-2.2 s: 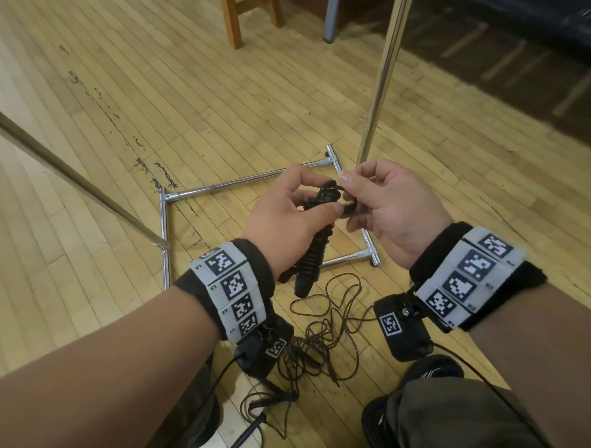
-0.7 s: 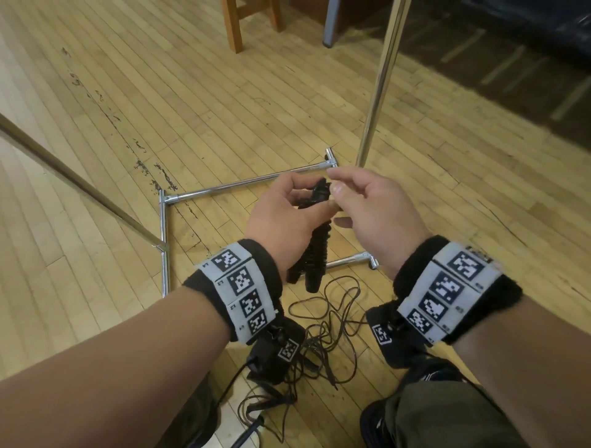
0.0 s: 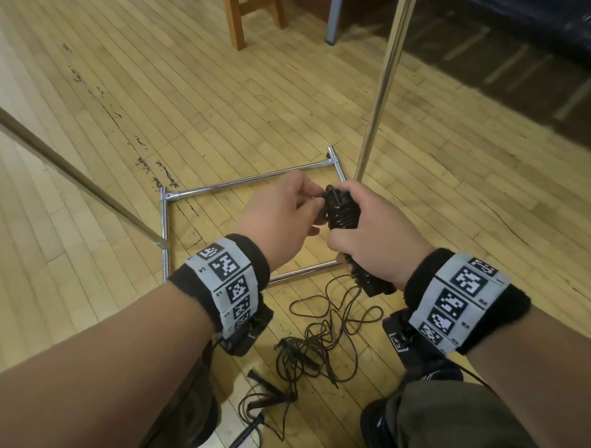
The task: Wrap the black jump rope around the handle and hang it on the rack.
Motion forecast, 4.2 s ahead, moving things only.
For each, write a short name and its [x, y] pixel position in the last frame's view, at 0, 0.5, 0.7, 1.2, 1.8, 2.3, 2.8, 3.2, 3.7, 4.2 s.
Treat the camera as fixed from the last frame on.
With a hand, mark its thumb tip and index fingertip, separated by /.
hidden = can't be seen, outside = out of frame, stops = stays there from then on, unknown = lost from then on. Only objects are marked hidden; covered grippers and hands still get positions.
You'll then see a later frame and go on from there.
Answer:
black jump rope: [351, 231] [360, 242] [357, 244] [359, 246] [348, 257] [344, 257] [354, 259] [342, 266] [335, 269] [321, 226]
left hand: [318, 197]/[322, 198] [308, 195]/[310, 203] [298, 202]/[301, 210] [301, 222]/[299, 234] [298, 223]/[299, 233] [300, 213]/[300, 221] [299, 215]/[289, 224] [287, 213]/[276, 222] [267, 186]/[259, 193] [327, 235]/[327, 208]
right hand: [330, 237]/[323, 193] [336, 233]/[325, 194] [334, 233]/[317, 203] [336, 228]/[319, 200] [327, 253]/[309, 211] [310, 232]/[314, 233] [320, 237]/[328, 243] [298, 230]/[284, 215] [300, 224]/[298, 235] [329, 188]/[315, 184]

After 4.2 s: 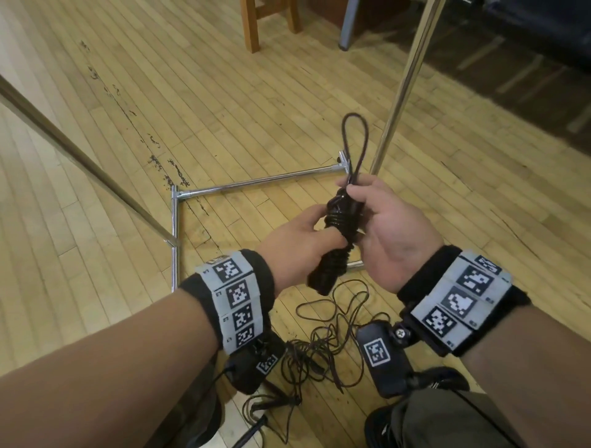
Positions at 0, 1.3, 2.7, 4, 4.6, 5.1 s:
black jump rope: [340, 231] [347, 204] [314, 223] [331, 229] [325, 235] outside
left hand: [346, 240]/[345, 213] [343, 217]/[352, 181] [333, 190]/[329, 204] [326, 245]/[335, 212] [342, 217]/[336, 192] unknown
right hand: [350, 193]/[337, 189] [371, 182]/[369, 179] [345, 185]/[329, 182] [339, 193]/[336, 208] [347, 163]/[329, 170] unknown

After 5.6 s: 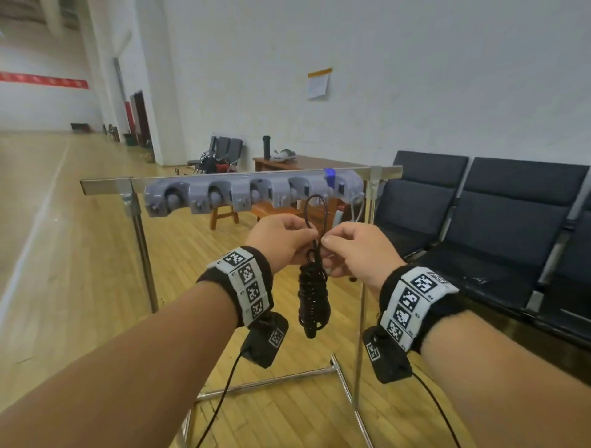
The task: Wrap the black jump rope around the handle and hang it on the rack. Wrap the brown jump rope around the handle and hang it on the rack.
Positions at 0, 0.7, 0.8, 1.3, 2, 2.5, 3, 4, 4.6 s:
black jump rope: [313, 291] [320, 276] [320, 276] [315, 270] hidden hidden hidden hidden hidden
left hand: [314, 233]/[316, 235] [317, 228]/[316, 228] [317, 231]/[315, 231] [307, 291]/[312, 290] outside outside outside outside [321, 439]/[315, 433]
right hand: [325, 237]/[320, 241] [332, 233]/[328, 237] [330, 235]/[325, 240] [331, 293]/[328, 297] outside outside outside outside [331, 445]/outside

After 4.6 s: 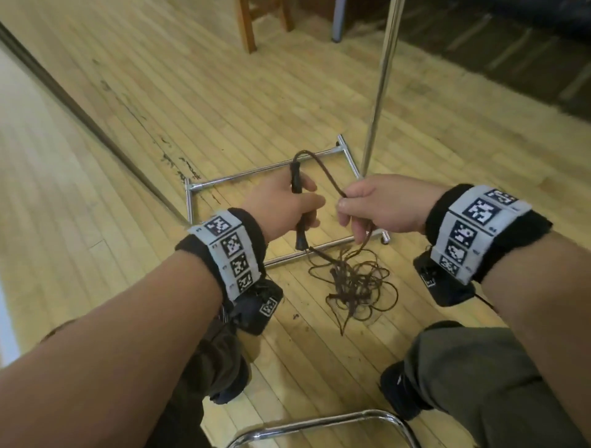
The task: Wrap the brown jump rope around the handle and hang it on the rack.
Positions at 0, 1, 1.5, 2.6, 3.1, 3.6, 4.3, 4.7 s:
brown jump rope: [337, 240] [321, 169] [307, 119] [335, 168] [293, 130] [335, 166] [303, 137] [319, 154]
left hand: [320, 200]/[312, 194] [313, 133]/[322, 116] [257, 70]/[255, 93] [348, 150]/[330, 160] [225, 83]/[224, 95] [344, 157]/[336, 175] [227, 97]/[226, 104] [247, 115]/[256, 111]
right hand: [334, 204]/[338, 225] [339, 172]/[339, 187] [356, 169]/[362, 189] [351, 151]/[347, 165] [394, 201]/[398, 215] [346, 162]/[347, 178] [381, 180]/[387, 190] [373, 147]/[364, 162]

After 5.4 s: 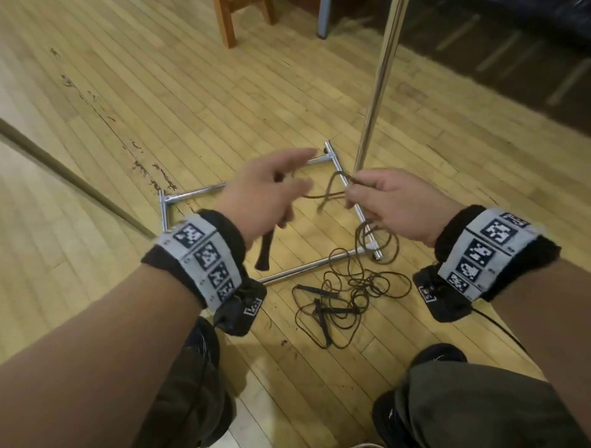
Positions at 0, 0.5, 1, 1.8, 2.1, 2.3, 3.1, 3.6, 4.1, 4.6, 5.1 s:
brown jump rope: [332, 199] [314, 203] [303, 205] [297, 202] [282, 205] [291, 214] [261, 201] [323, 250] [280, 224] [324, 248] [267, 214]
left hand: [306, 179]/[315, 148] [262, 157]/[264, 168] [249, 175]/[251, 150] [244, 134]/[243, 148] [199, 129]/[198, 133] [282, 172]/[282, 137] [214, 134]/[214, 139] [346, 219]/[343, 228] [234, 144]/[237, 148] [344, 224]/[334, 239] [202, 127]/[208, 137]
right hand: [349, 189]/[347, 210] [372, 226]/[377, 237] [366, 202]/[367, 218] [389, 213]/[392, 229] [379, 197]/[383, 217] [357, 187]/[364, 209] [375, 206]/[390, 228] [332, 221]/[347, 241] [387, 223]/[400, 239] [350, 213]/[364, 230] [390, 224]/[402, 238]

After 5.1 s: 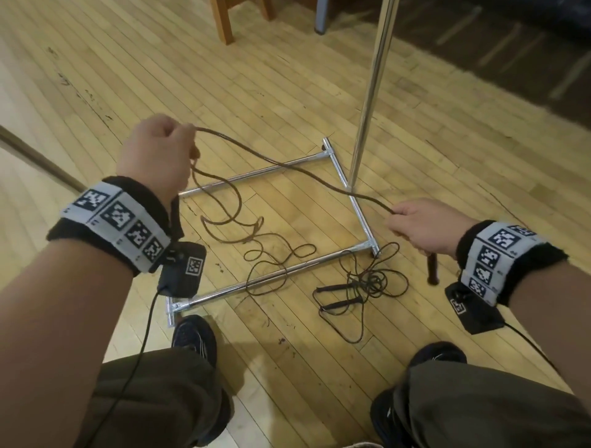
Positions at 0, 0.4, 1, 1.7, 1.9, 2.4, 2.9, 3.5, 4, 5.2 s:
brown jump rope: [259, 212] [298, 253] [286, 243] [310, 271] [326, 251] [311, 223] [317, 224] [300, 191] [287, 194] [303, 200]
left hand: [191, 124]/[197, 134] [326, 226]/[331, 221] [262, 197]/[261, 171] [299, 208]/[301, 218] [321, 200]/[328, 203] [329, 232]/[327, 211] [334, 222]/[327, 220] [294, 175]/[290, 186] [279, 156]/[279, 151] [280, 196]/[276, 166]
right hand: [385, 221]/[397, 236] [319, 222]/[340, 241] [360, 169]/[350, 180] [350, 205]/[353, 209] [340, 189]/[346, 183] [335, 176]/[320, 192] [341, 204]/[315, 196] [333, 207]/[334, 222] [300, 192]/[302, 228] [331, 202]/[320, 213]

